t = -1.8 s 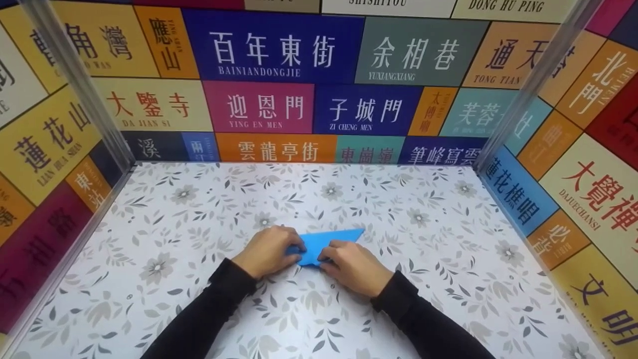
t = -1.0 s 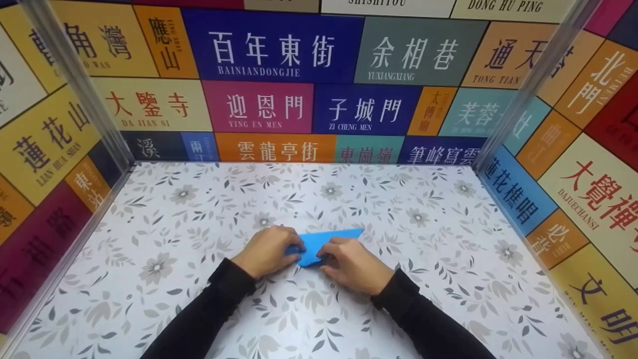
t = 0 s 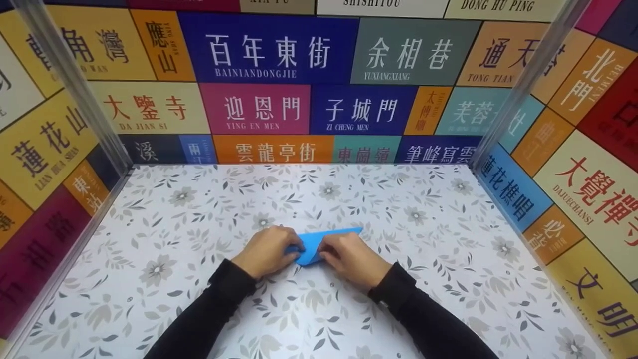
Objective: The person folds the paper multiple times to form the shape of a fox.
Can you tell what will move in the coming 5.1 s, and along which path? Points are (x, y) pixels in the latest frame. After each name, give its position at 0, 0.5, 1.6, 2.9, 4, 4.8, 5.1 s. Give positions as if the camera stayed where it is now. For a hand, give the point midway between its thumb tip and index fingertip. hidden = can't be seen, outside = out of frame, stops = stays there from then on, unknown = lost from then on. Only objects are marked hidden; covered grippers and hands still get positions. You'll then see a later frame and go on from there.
right hand: (325, 250) (325, 243) (325, 234) (324, 229) stops

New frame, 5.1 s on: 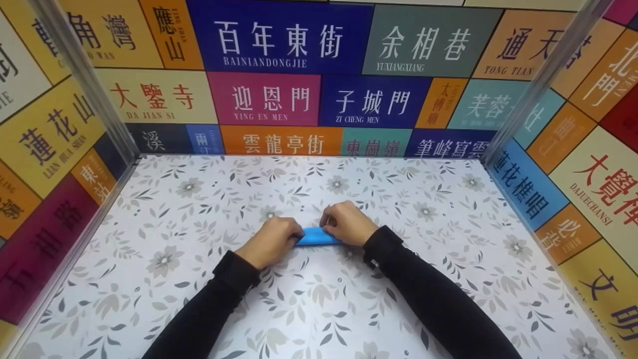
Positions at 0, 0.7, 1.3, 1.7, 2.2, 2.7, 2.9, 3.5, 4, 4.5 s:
left hand: (306, 233) (308, 232) (308, 233) (308, 233) (313, 229) (325, 235) (325, 237) (324, 238) (322, 240) (315, 242)

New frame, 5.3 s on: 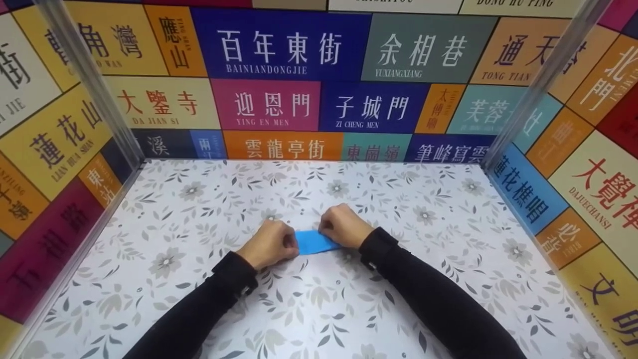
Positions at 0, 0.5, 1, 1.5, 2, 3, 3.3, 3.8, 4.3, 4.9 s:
left hand: (304, 247) (312, 240) stops
right hand: (328, 227) (328, 226) (328, 226) (329, 227) (326, 237) (326, 244) (329, 244) (335, 243) (343, 242) (356, 241)

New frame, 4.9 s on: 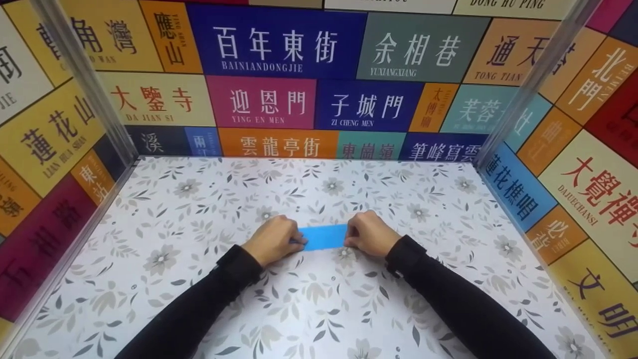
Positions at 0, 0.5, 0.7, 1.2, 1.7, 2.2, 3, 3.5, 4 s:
left hand: (309, 239) (310, 240) (309, 239) (312, 239) (312, 241) (314, 239) (320, 235) stops
right hand: (351, 238) (353, 237) (353, 237) (353, 237) (354, 234) (356, 224) stops

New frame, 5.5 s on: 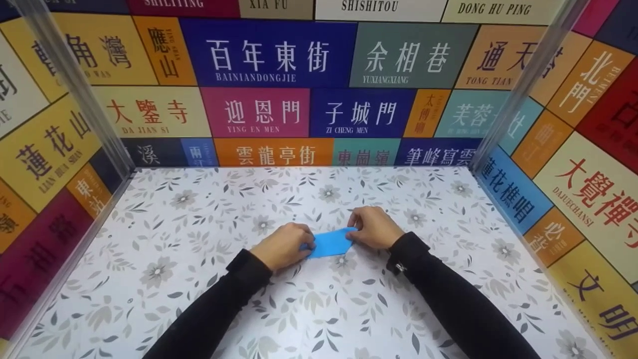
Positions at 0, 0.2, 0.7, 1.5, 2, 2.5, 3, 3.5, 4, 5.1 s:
right hand: (355, 227) (355, 227) (352, 227) (343, 245) (335, 253) (332, 260) (332, 262) (333, 263) (332, 267) (338, 234)

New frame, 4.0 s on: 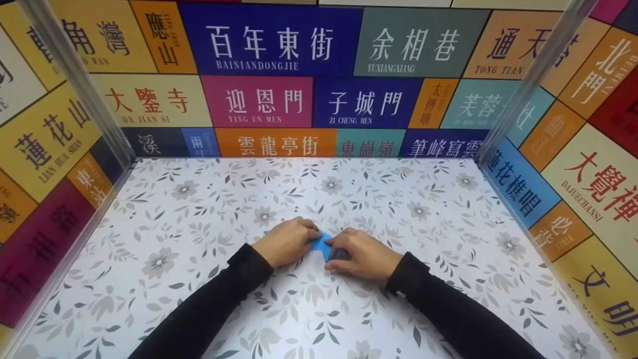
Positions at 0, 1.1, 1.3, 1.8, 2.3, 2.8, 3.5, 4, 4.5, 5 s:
right hand: (334, 260) (340, 226) (336, 227) (331, 226) (332, 225) (339, 230) (352, 240) (352, 240) (343, 231) (338, 234)

